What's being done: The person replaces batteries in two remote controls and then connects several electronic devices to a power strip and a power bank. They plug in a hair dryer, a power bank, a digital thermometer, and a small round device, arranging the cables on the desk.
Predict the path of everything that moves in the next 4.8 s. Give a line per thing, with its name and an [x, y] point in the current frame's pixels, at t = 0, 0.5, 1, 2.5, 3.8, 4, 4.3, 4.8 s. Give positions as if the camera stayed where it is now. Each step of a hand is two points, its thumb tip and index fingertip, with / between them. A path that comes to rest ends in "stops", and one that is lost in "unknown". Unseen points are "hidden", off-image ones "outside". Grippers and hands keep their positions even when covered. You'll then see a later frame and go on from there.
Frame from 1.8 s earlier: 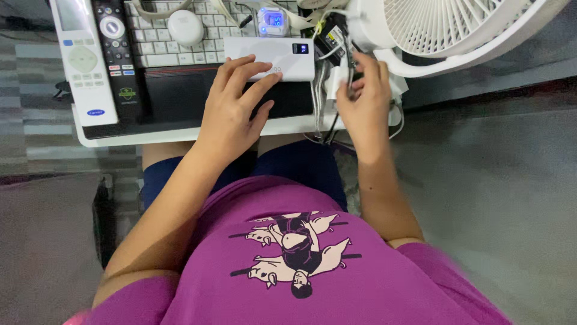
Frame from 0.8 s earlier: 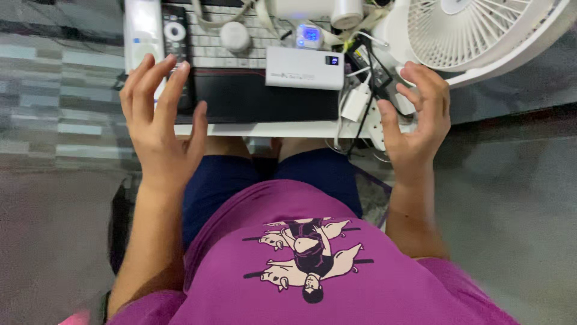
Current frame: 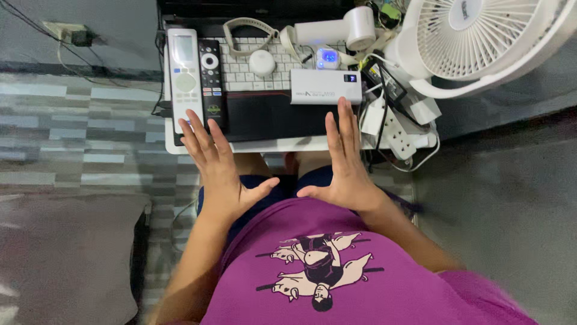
small white charger: [373, 118] [373, 118] [373, 118] [367, 105] [378, 94] [373, 96] stops
black power plug with cord: [385, 102] [385, 102] [385, 102] [360, 98] [344, 93] stops
left hand: [281, 180]/[211, 121] [259, 166]/[242, 132] [318, 154]/[329, 123] [342, 133]/[346, 97] [345, 120]/[345, 92] [345, 120]/[345, 93] [346, 122]/[347, 93] [343, 122]/[344, 97]
right hand: [296, 194]/[331, 114] [332, 151]/[346, 127] [426, 121]/[429, 115] [349, 124]/[358, 97] [366, 109]/[392, 88] [363, 111]/[387, 88] [363, 110]/[380, 92] [360, 109]/[377, 91]

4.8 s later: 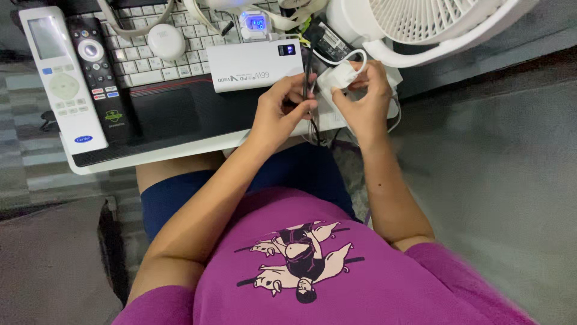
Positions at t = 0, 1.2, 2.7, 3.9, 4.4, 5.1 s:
black power plug with cord: [307, 77] [374, 103] [356, 99] [349, 89] stops
large white charger: [393, 77] [393, 77] [393, 77] [421, 77] [448, 120] [394, 154]
left hand: [315, 105]/[313, 77] [303, 106]/[304, 84] [308, 111]/[308, 87] [325, 129]/[334, 113] [376, 163]/[384, 143] [376, 154]/[380, 157]
right hand: [334, 88]/[350, 66] [385, 109]/[391, 97] [357, 103]/[361, 94] [411, 92]/[435, 81] [456, 136]/[443, 110] [385, 170]/[401, 156]

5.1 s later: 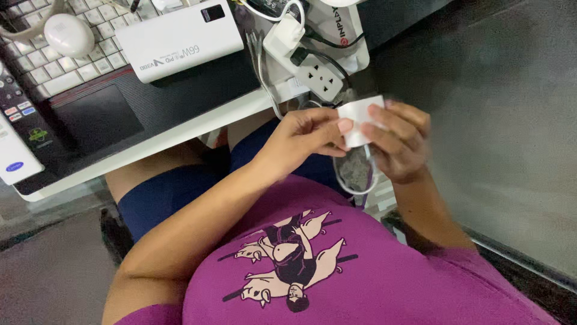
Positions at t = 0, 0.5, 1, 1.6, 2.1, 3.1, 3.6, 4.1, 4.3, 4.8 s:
large white charger: [362, 121] [371, 83] [348, 82] [345, 85] [341, 86] [313, 90] [293, 92] stops
white cable with yellow tie: hidden hidden hidden hidden hidden outside outside outside outside [293, 44]
left hand: [339, 125]/[349, 127] [316, 110]/[325, 105] [314, 107]/[323, 96] [311, 116]/[323, 92] [308, 116]/[321, 96] [236, 119]/[246, 99] [223, 111]/[231, 89] [220, 68]/[205, 23] [225, 59]/[198, 5] outside
right hand: [356, 140]/[367, 122] [371, 93]/[394, 78] [350, 96]/[369, 77] [345, 96]/[355, 75] [345, 100]/[351, 75] [278, 25]/[271, 11] outside outside [300, 14]/outside [303, 50]/[307, 44]

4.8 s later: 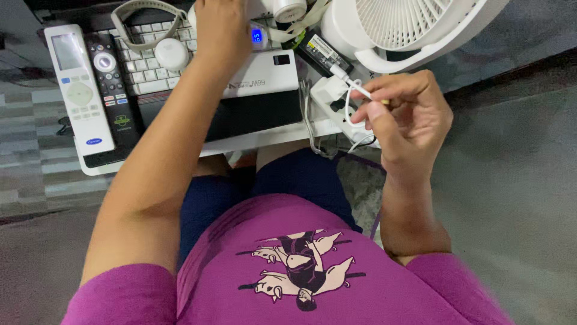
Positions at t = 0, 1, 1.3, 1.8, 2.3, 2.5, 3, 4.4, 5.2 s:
small case with blue digital display: [256, 37] [254, 36] [258, 21] [284, 84] [285, 90] [285, 89] [282, 91] [282, 80] [290, 67]
white cable with yellow tie: [368, 94] [374, 100] [377, 99] [354, 111] [353, 114] [356, 113] [357, 112] [349, 94] [353, 75]
left hand: [244, 24]/outside [250, 39]/[252, 23] [257, 48]/[250, 10] [279, 108]/[279, 66] [279, 110]/[289, 74] [280, 111]/[275, 60] [283, 116]/[271, 58] [282, 103]/[274, 32] [275, 88]/[279, 28]
right hand: [375, 100]/[382, 97] [353, 98]/[361, 85] [356, 96]/[364, 92] [321, 106]/[333, 97] [325, 109]/[334, 99] [325, 107]/[335, 100] [327, 112]/[337, 102] [330, 111]/[345, 84] [359, 103]/[376, 78]

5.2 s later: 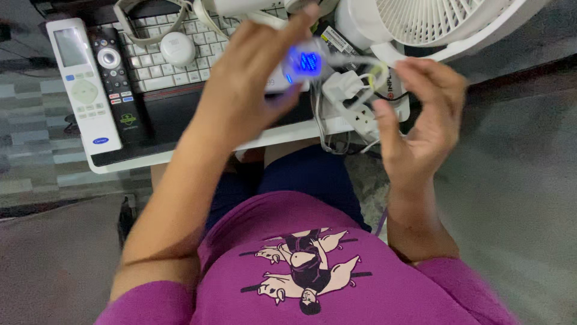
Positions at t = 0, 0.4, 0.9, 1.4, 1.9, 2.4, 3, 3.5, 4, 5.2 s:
white power bank: [272, 76] [272, 76] [272, 76] [272, 76] [272, 76] [272, 76] [272, 76] [272, 76] [272, 76] [263, 104]
small case with blue digital display: [306, 61] [273, 24] [276, 33] [286, 36] stops
white cable with yellow tie: [372, 70] [333, 39] stops
silver multi-head charging cable: [319, 116] [319, 116] [319, 116] [334, 107] [310, 127] [310, 135] [313, 139] [306, 143] [323, 152] [323, 151]
left hand: [288, 83]/[295, 20] [269, 38]/[275, 13] [265, 38]/[263, 4] [280, 124]/[285, 109] [316, 138]/[320, 123] [316, 145]/[315, 127] [314, 154]/[315, 141] [307, 150]/[308, 134] [264, 90]/[273, 63] [263, 131]/[249, 74]
right hand: [376, 99]/[396, 73] [409, 129]/[426, 116] [327, 139]/[328, 126] [323, 128]/[329, 118] [310, 154]/[324, 151] [318, 136]/[316, 122] [318, 125]/[302, 121] [314, 145]/[317, 132] [320, 146]/[324, 137] [334, 138]/[335, 132]

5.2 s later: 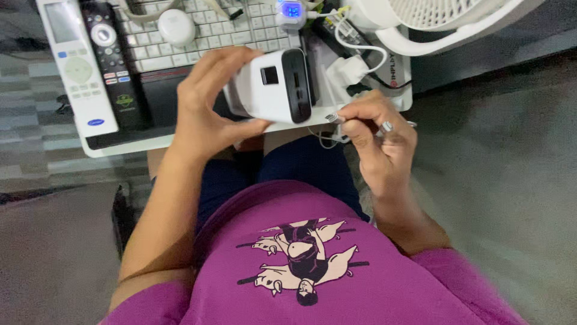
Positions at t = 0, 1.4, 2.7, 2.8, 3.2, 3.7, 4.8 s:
white power bank: [269, 87] [283, 112] [284, 134] [280, 130] [251, 117] [229, 132] [236, 117]
silver multi-head charging cable: [343, 120] [333, 123] [328, 143] [328, 141] [333, 135] [339, 133] [340, 118]
left hand: [266, 116]/[254, 54] [279, 144]/[273, 82] [277, 156]/[270, 99] [273, 149]/[264, 95] [250, 138]/[250, 93] [246, 146]/[247, 109] [244, 134]/[249, 91]
right hand: [341, 122]/[341, 117] [333, 124]/[341, 123] [323, 142]/[336, 147] [327, 142]/[337, 144] [330, 137]/[339, 131] [325, 135]/[339, 136] [327, 120]/[338, 115]

